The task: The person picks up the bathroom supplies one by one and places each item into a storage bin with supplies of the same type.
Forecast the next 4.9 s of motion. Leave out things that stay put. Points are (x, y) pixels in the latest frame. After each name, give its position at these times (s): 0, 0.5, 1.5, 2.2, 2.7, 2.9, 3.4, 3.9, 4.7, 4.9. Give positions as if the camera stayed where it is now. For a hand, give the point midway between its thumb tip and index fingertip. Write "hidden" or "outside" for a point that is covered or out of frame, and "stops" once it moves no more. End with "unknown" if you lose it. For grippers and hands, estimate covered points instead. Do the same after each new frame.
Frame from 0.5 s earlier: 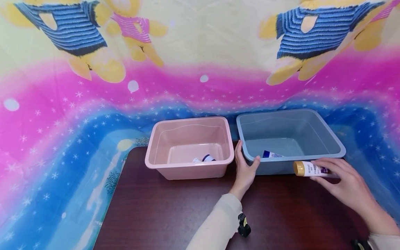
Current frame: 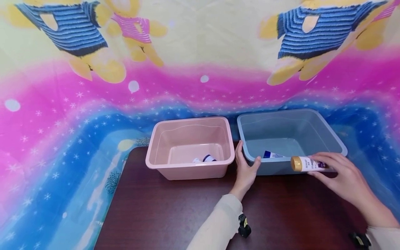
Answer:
small white bottle with gold cap: (311, 164) (309, 159) (303, 151) (296, 144) (290, 141) (289, 141) (286, 138) (284, 136) stops
right hand: (314, 167) (313, 162) (307, 154) (300, 147) (293, 143) (292, 142) (289, 140) (287, 138) (285, 135) (285, 135)

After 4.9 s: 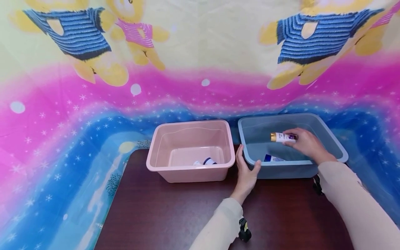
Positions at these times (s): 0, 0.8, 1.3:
small white bottle with gold cap: (284, 138) (278, 146) (278, 146)

